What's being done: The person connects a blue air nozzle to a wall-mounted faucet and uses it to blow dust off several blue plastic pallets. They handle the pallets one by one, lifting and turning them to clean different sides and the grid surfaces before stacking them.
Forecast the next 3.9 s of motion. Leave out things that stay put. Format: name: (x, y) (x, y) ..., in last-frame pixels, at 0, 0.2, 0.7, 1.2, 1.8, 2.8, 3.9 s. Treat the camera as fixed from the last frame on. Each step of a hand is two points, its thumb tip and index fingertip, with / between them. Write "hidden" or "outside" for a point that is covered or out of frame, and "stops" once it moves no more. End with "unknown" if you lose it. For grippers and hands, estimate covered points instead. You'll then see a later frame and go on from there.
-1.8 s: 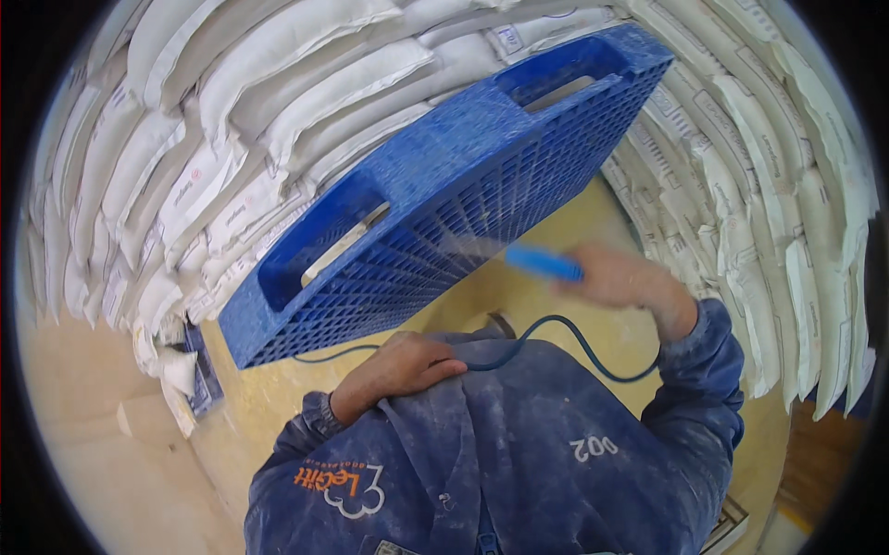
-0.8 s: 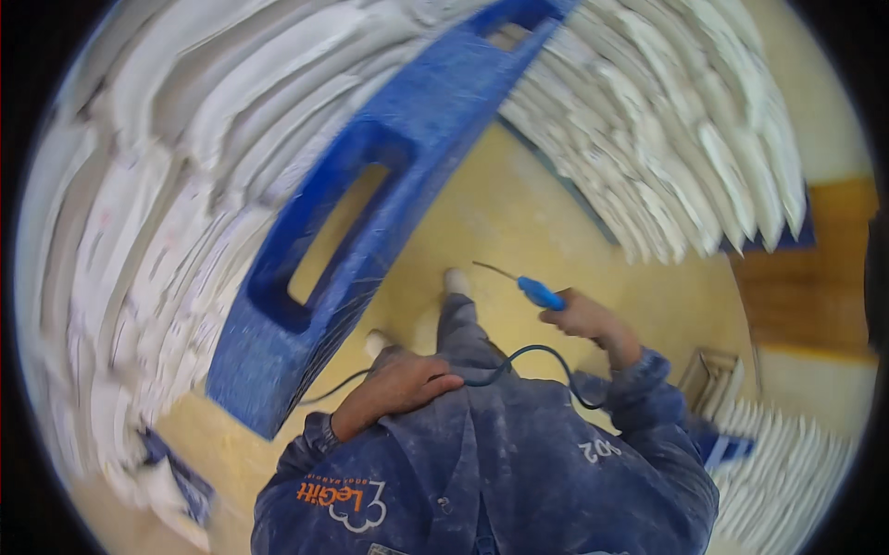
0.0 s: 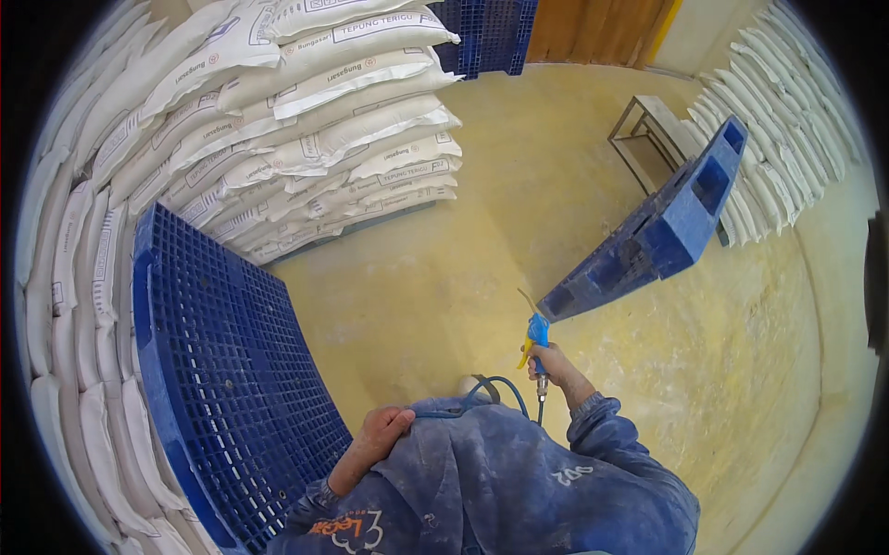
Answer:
blue air blow gun: (538, 337) (525, 277) (499, 157) (523, 96) (525, 30) outside outside
blue air hose: (493, 379) (490, 332) (460, 200) (483, 129) (520, 51) (547, 8) outside
left hand: (410, 413)/(402, 431) (430, 364)/(421, 383) (421, 199)/(426, 227) (468, 120)/(473, 139) (516, 32)/(515, 44) (541, 4)/(538, 9) outside/(543, 1)
right hand: (531, 351)/(524, 352) (519, 293)/(514, 295) (498, 170)/(496, 173) (519, 103)/(519, 106) (526, 35)/(529, 37) outside outside

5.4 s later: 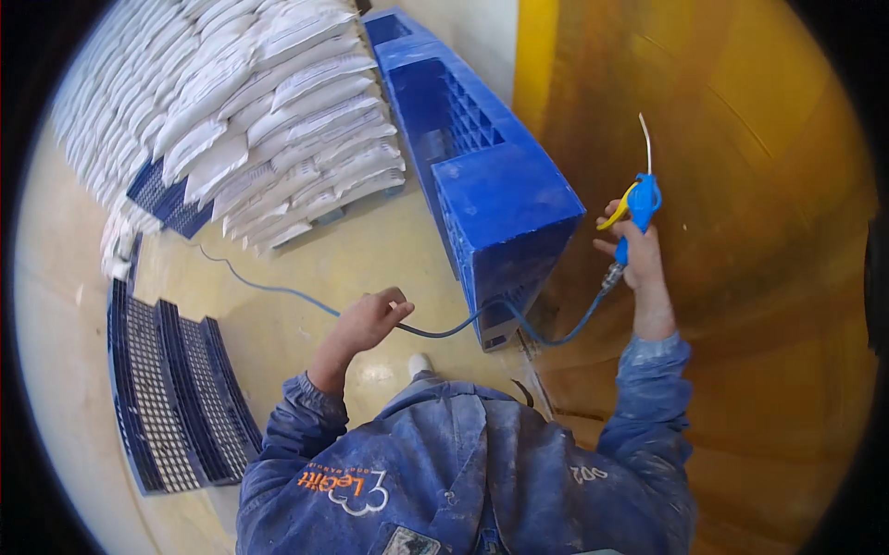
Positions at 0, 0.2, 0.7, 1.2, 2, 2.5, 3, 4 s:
blue air blow gun: (642, 205) (598, 228) (590, 245) (437, 207) (417, 221) (369, 136) (360, 96) (328, 119)
blue air hose: (451, 330) (376, 280) (381, 295) (282, 248) (293, 226) (290, 196) (288, 175) (294, 196)
blue plastic pallet: (472, 180) (472, 180) (483, 165) (405, 169) (329, 151) (340, 149) (335, 139) (340, 131)
left hand: (413, 311)/(402, 309) (440, 314)/(423, 274) (478, 285)/(433, 249) (304, 227)/(301, 201) (203, 151)/(217, 142) (214, 168)/(227, 166) (222, 158)/(232, 157) (284, 239)/(283, 259)
right hand: (618, 223)/(613, 209) (574, 238)/(574, 225) (558, 252)/(558, 235) (406, 221)/(410, 201) (399, 227)/(400, 216) (356, 146)/(355, 143) (354, 98)/(349, 110) (322, 121)/(327, 131)

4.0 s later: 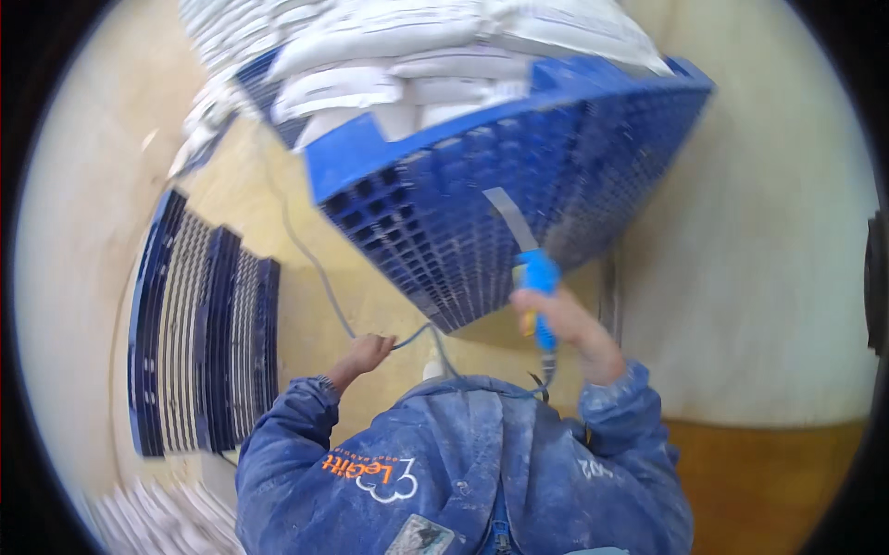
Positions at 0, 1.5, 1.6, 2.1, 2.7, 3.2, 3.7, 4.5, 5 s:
blue air blow gun: (539, 282) (603, 187) (548, 226) (687, 200) (674, 196) (640, 224) (619, 249) (592, 254) (607, 224)
blue air hose: (433, 329) (537, 358) (535, 376) (574, 305) (579, 297) (590, 309) (571, 317) (558, 309) (557, 315)
left hand: (396, 341)/(385, 354) (496, 361)/(471, 375) (492, 362)/(468, 377) (503, 346)/(476, 361) (510, 311)/(485, 328) (531, 322)/(507, 341) (523, 332)/(504, 348) (511, 327)/(491, 345) (513, 328)/(497, 340)
right hand: (529, 282)/(528, 299) (584, 214)/(587, 235) (568, 228)/(572, 241) (657, 203)/(652, 220) (664, 201)/(662, 219) (641, 236)/(641, 249) (616, 251)/(618, 266) (602, 248)/(598, 255) (603, 241)/(600, 252)

